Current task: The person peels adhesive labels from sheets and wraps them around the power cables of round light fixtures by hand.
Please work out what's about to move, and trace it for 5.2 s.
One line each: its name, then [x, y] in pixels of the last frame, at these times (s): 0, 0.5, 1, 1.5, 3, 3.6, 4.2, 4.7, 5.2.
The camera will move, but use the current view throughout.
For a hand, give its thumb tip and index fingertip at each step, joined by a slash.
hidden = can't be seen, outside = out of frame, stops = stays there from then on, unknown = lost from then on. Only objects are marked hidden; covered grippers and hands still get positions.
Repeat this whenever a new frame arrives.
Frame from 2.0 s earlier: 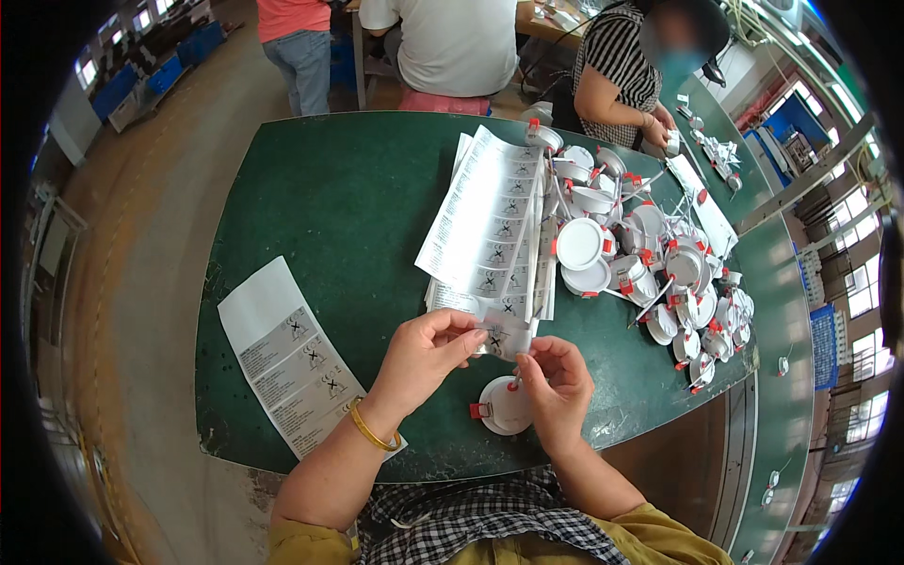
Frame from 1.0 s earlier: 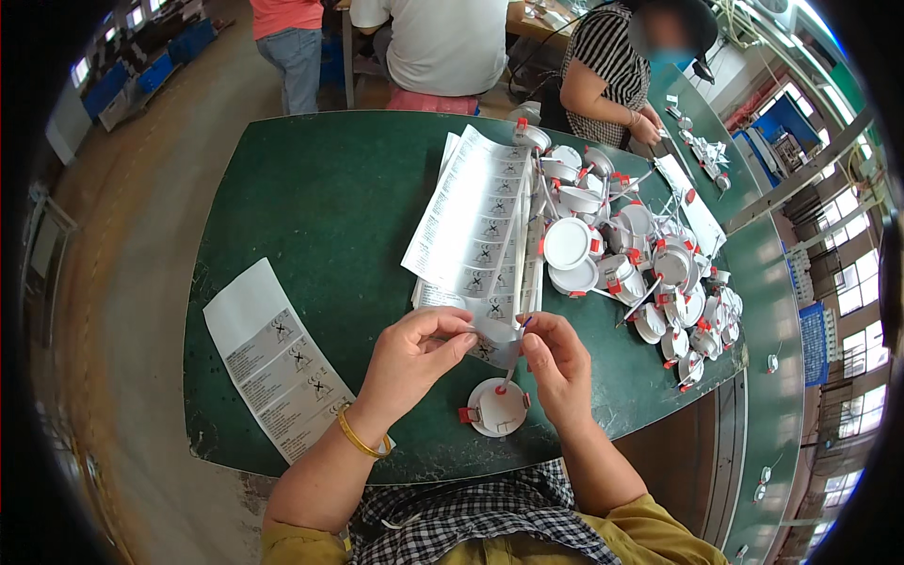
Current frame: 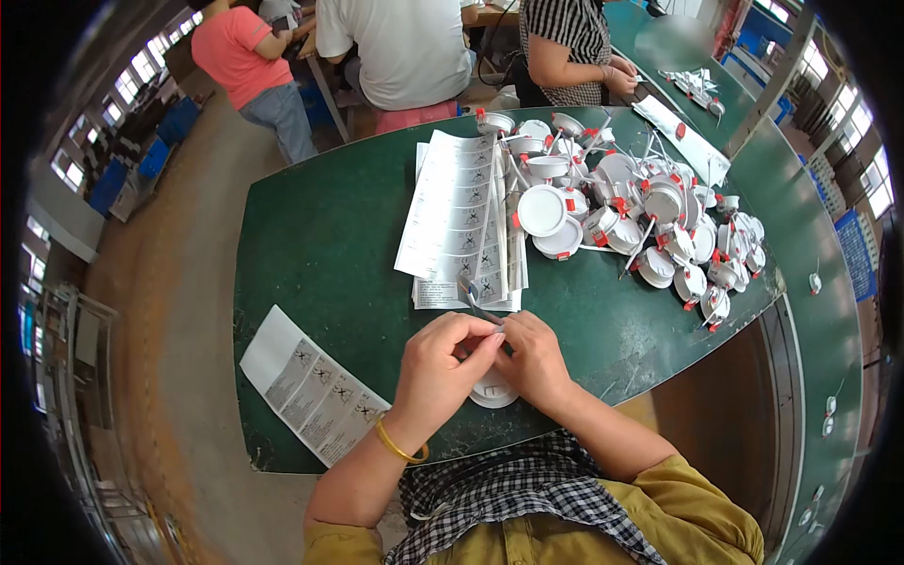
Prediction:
silver printed adhesive label: [479, 308] [531, 303] [494, 350] [482, 325] [478, 306] [477, 305] [477, 305] [477, 297] [462, 298]
round white light fixture with red clips and cable: [493, 384] [501, 374] [495, 378] [495, 373] [495, 373] [495, 373] [495, 373] [501, 366] [499, 364]
left hand: [494, 340]/[490, 332] [529, 346]/[532, 333] [486, 345]/[492, 340] [440, 308]/[450, 300] [428, 310]/[431, 308] [429, 310]/[432, 308] [432, 310]/[433, 306] stops
right hand: [488, 345]/[494, 337] [488, 340]/[489, 333] [482, 340]/[481, 330] [522, 307]/[500, 293] [516, 298]/[512, 271] [516, 298]/[513, 270] [517, 298]/[515, 268] [512, 310]/[516, 296] [478, 313]/[492, 301]

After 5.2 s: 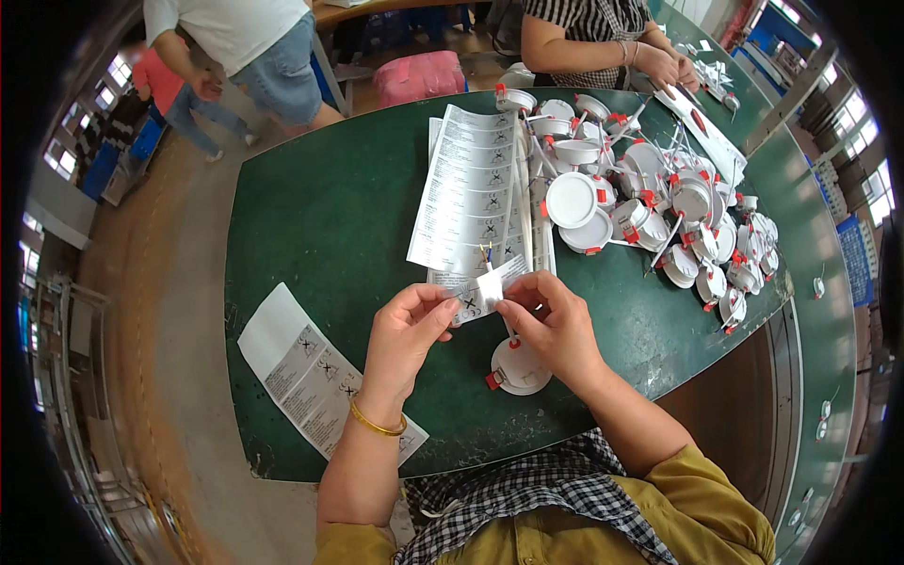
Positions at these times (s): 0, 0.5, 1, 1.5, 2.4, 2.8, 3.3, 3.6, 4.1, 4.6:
silver printed adhesive label: [483, 294] [498, 309] [515, 317] [521, 318] [527, 325] [523, 327] [529, 328] [530, 331] [531, 338] [535, 342]
round white light fixture with red clips and cable: [521, 366] [526, 363] [534, 362] [535, 360] [543, 364] [541, 359] [543, 362] [544, 364] [554, 366] [551, 373]
left hand: [451, 303]/[451, 295] [474, 320]/[469, 306] [488, 332]/[484, 324] [492, 333]/[488, 327] [502, 337]/[497, 329] [501, 340]/[493, 335] [507, 342]/[499, 337] [508, 340]/[501, 340] [511, 348]/[500, 346] [515, 350]/[508, 347]
right hand: [501, 310]/[515, 297] [520, 337]/[536, 315] [537, 345]/[544, 321] [541, 338]/[547, 312] [547, 348]/[559, 317] [546, 344]/[561, 315] [556, 346]/[568, 324] [553, 347]/[566, 322] [559, 338]/[551, 320] [562, 337]/[562, 323]

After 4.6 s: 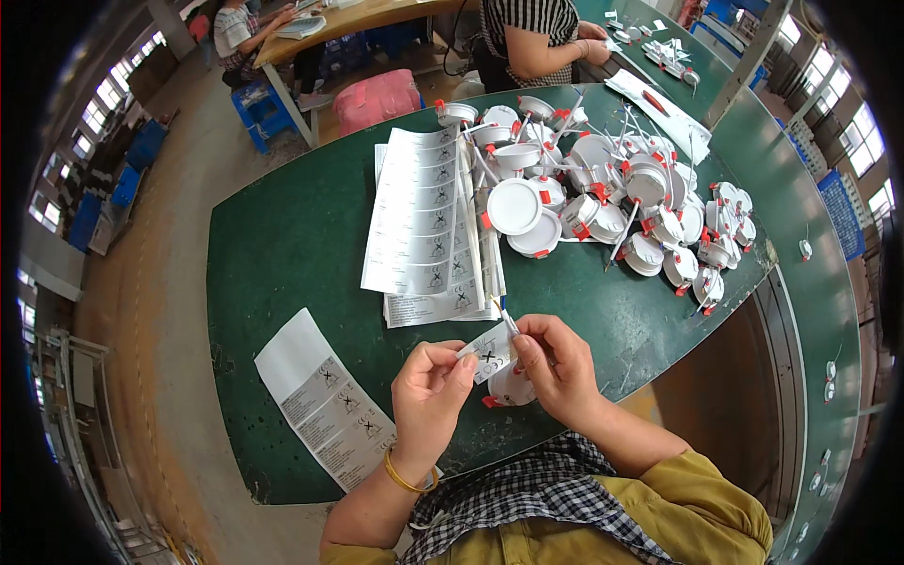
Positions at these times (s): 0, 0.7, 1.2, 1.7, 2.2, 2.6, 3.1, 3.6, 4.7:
silver printed adhesive label: [489, 353] [493, 358] [503, 358] [515, 343] [520, 337] [501, 338] [493, 353] [487, 368] [480, 364]
round white light fixture with red clips and cable: [513, 380] [525, 397] [532, 403] [535, 404] [538, 400] [535, 399] [548, 391] [547, 392] [536, 394]
left hand: [468, 363]/[462, 360] [477, 365]/[469, 364] [482, 364]/[477, 360] [445, 339]/[440, 334] [458, 324]/[477, 350] [507, 340]/[506, 357] [490, 345]/[484, 335] [488, 354]/[482, 365] [478, 353]/[469, 362]
right hand: [515, 344]/[515, 331] [518, 344]/[515, 345] [522, 349]/[523, 350] [542, 331]/[538, 340] [545, 324]/[541, 336] [525, 338]/[523, 342] [517, 344]/[517, 337] [520, 371]/[527, 365] [511, 377]/[504, 371]

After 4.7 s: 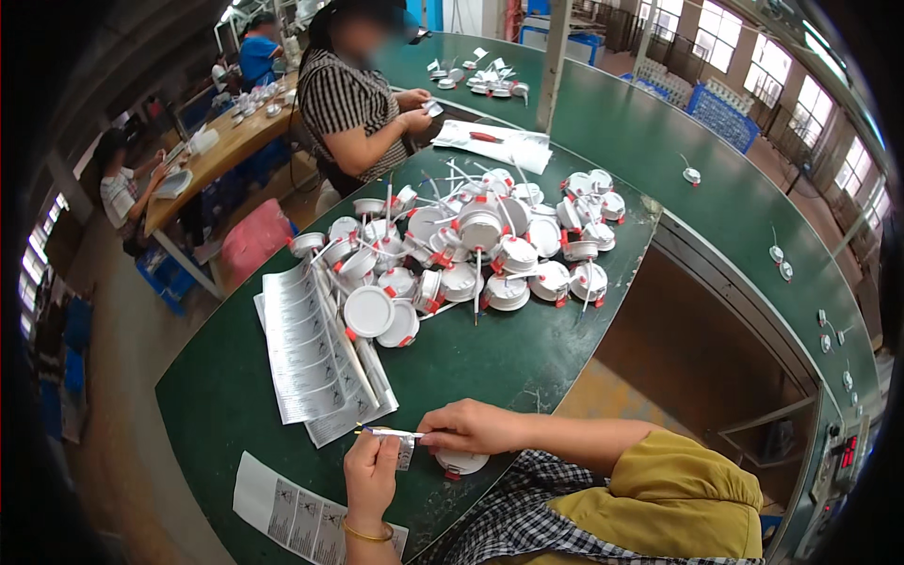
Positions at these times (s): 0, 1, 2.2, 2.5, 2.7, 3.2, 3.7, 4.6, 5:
silver printed adhesive label: [400, 448] [408, 454] [401, 441] [395, 434] hidden hidden hidden [412, 440] [410, 423]
left hand: [394, 439]/[393, 449] [402, 440]/[398, 443] [395, 434]/[394, 439] [406, 438]/[396, 440] [406, 439]/[397, 438] [411, 438]/[398, 445] [414, 447]/[405, 445] [397, 428]/[402, 441] [410, 428]/[415, 431]
right hand: [428, 449]/[424, 444] [416, 456]/[418, 444] [415, 450]/[418, 442] [404, 444]/[395, 425] [400, 446]/[392, 429] [401, 434]/[403, 427] [407, 440]/[401, 426] [421, 430]/[426, 426] [428, 416]/[431, 417]

